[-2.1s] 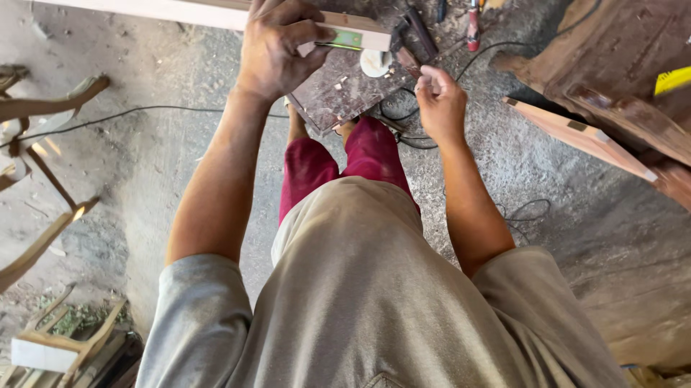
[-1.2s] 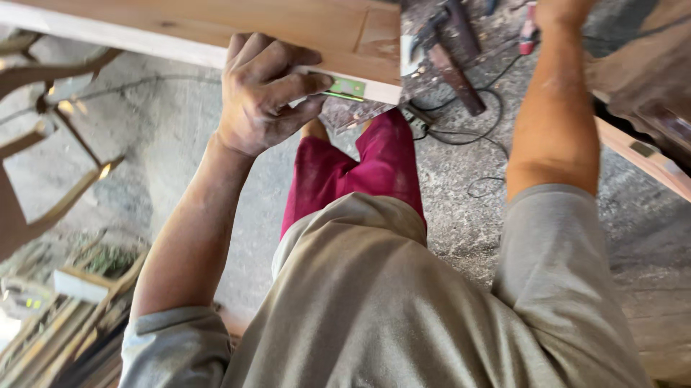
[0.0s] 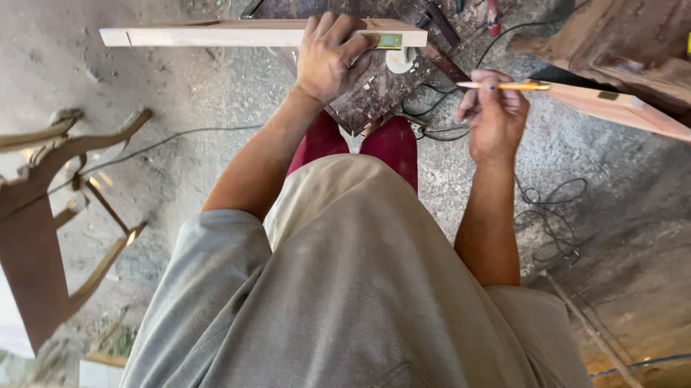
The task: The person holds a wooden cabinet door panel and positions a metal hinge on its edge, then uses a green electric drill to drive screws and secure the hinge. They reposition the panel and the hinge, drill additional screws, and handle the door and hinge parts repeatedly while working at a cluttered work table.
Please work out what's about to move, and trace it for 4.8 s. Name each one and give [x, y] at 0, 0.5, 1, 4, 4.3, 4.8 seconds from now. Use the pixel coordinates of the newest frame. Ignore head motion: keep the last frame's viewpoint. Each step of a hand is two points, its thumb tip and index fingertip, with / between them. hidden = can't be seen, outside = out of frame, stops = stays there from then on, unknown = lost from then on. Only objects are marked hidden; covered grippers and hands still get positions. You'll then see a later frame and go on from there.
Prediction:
light wooden cabinet door panel: [262, 33] [273, 39] [277, 38] [343, 27] [325, 29] [349, 49]
brass hinge: [387, 42] [389, 46] [391, 45] [390, 13] [398, 21] [398, 53]
yellow-orange pencil: [505, 85] [427, 67] [414, 50] [430, 36] stops
green electric drill: hidden outside outside [646, 80] outside [522, 206]
left hand: [369, 57]/[372, 40] [361, 61]/[379, 45] [377, 63]/[384, 47] [375, 28]/[375, 14] [381, 32]/[385, 15] [384, 63]/[383, 56]
right hand: [487, 82]/[478, 76] [420, 75]/[426, 44] [412, 64]/[423, 33] [602, 132]/[624, 107] [685, 259]/[682, 247] [528, 246]/[546, 217]

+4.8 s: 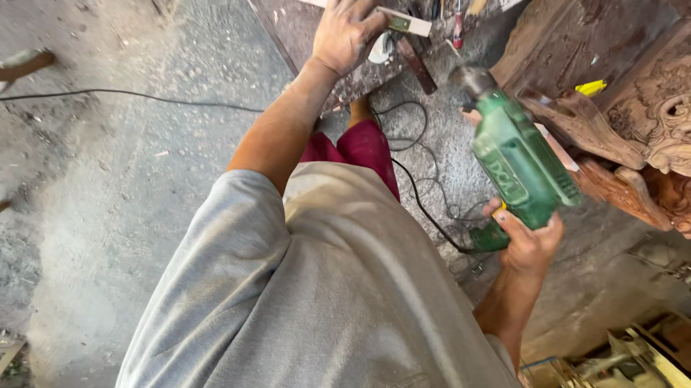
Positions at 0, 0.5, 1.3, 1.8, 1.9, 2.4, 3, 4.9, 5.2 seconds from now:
light wooden cabinet door panel: [351, 5] [379, 16] [400, 19] [410, 21] [414, 23] [416, 26] [419, 27] [390, 18] [390, 15]
brass hinge: [397, 22] [402, 28] [412, 28] [417, 28] [418, 29] [418, 33] [418, 32] [403, 20] [401, 18]
green electric drill: [518, 160] [502, 117] [518, 115] [526, 118] [527, 119] [523, 122] [530, 95] [525, 39] [525, 41]
left hand: [382, 29]/[383, 21] [378, 38]/[387, 30] [390, 38]/[396, 27] [392, 36]/[400, 28] [391, 41]/[399, 31] [400, 47]/[395, 40] [395, 39]/[398, 34] [376, 24]/[392, 8] unknown
right hand: [505, 210]/[521, 183] [497, 174]/[517, 147] [512, 178]/[536, 148] [520, 187]/[546, 155] [519, 188]/[545, 156] [515, 187]/[539, 156] [530, 159]/[560, 104] [544, 99]/[580, 7] [542, 102]/[581, 11]

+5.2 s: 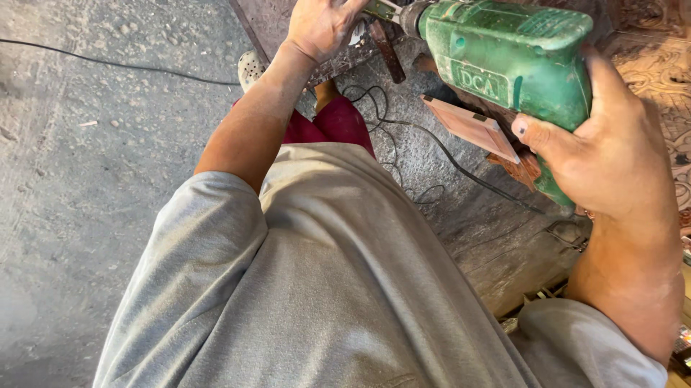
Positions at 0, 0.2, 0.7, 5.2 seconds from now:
brass hinge: [380, 4] [379, 3] outside outside
green electric drill: [505, 59] [507, 63] [596, 100] outside
right hand: [517, 123]/[560, 45] [539, 138]/[565, 84] [609, 162]/[612, 141] outside

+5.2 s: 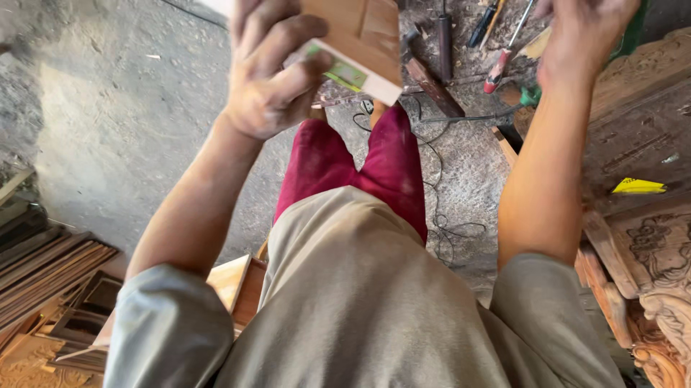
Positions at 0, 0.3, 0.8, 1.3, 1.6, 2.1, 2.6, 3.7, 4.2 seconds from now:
light wooden cabinet door panel: [329, 24] [327, 41] [353, 49] [351, 54] [329, 50] [259, 18] [271, 28] outside outside
brass hinge: [338, 69] [348, 66] [369, 70] [367, 72] [345, 71] [328, 85] [327, 79] [358, 64] [367, 44]
black-handled screwdriver: [483, 23] [483, 23] hidden hidden hidden [484, 24] [553, 54] [332, 179] [309, 173]
small silver screw: hidden [384, 86] [382, 80] [386, 76] [369, 82] [342, 93] [344, 89] hidden hidden
left hand: [321, 75]/[321, 60] [324, 77]/[327, 61] [337, 85]/[342, 75] [335, 83]/[344, 69] [322, 85]/[325, 79] [312, 85]/[314, 77] [315, 91]/[337, 80] [343, 72]/[372, 69] [350, 59]/[381, 53]
right hand: outside [388, 83]/[392, 79] [390, 82]/[395, 68] [393, 78]/[396, 65] [379, 75]/[374, 68] [475, 29]/[488, 28] [557, 47]/[563, 40] [366, 161]/[355, 101] [341, 124]/[289, 41]

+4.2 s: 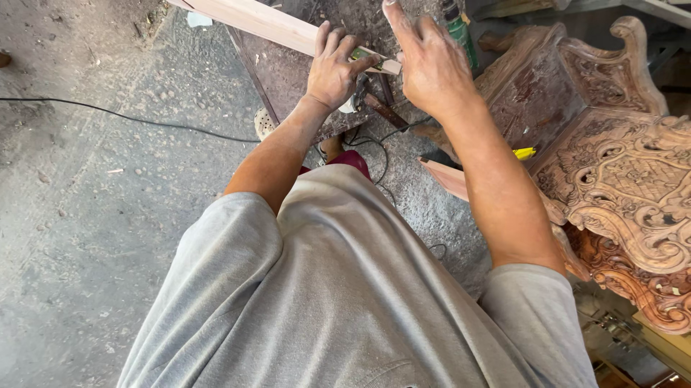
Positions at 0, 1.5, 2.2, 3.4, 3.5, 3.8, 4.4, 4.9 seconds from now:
light wooden cabinet door panel: [283, 29] [256, 8] [276, 25] [313, 38] [315, 41] [315, 40] [329, 41] [326, 36]
brass hinge: [367, 58] [368, 59] [371, 65] [376, 64] [375, 65] [375, 64] [389, 61] [393, 58]
black-handled screwdriver: [404, 65] [404, 66] [398, 66] [412, 68] [413, 73] [408, 69] [413, 62] [411, 52]
left hand: [357, 71]/[377, 60] [361, 59]/[374, 52] [357, 66]/[375, 61] [359, 66]/[369, 59] [357, 69]/[368, 60] [359, 67]/[368, 58] [375, 62]/[381, 54] [379, 57]/[390, 47]
right hand: [398, 57]/outside [388, 62]/[395, 25] [401, 69]/[409, 7] [411, 63]/[421, 19] [414, 65]/[410, 36] [409, 70]/[411, 42] [418, 67]/[419, 29] [421, 53]/[390, 38]

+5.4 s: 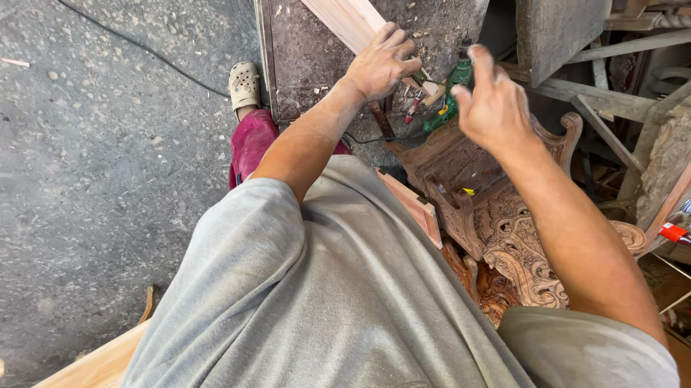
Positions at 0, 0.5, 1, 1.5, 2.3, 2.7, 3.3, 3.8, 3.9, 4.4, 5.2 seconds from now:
black-handled screwdriver: [456, 89] [458, 88] [462, 89] [472, 87] [467, 89] [467, 90] [456, 98] [463, 96] [466, 94] [462, 95] [495, 84]
left hand: [402, 72]/[417, 68] [403, 73]/[415, 67] [406, 70]/[421, 66] [409, 72]/[424, 64] [405, 75]/[418, 70] [408, 75]/[420, 70] [405, 76]/[409, 74] [402, 77]/[413, 73] [404, 79]/[413, 75] [404, 76]/[415, 72] [392, 64]/[398, 55]
right hand: [461, 90]/[479, 55] [459, 94]/[460, 79] [465, 98]/[476, 91] [473, 80]/[486, 85] [469, 87]/[486, 70] [471, 92]/[482, 83] [459, 109]/[455, 93] [465, 94]/[472, 89] [467, 91]/[480, 76] [464, 100]/[480, 70] [497, 94]/[499, 85]

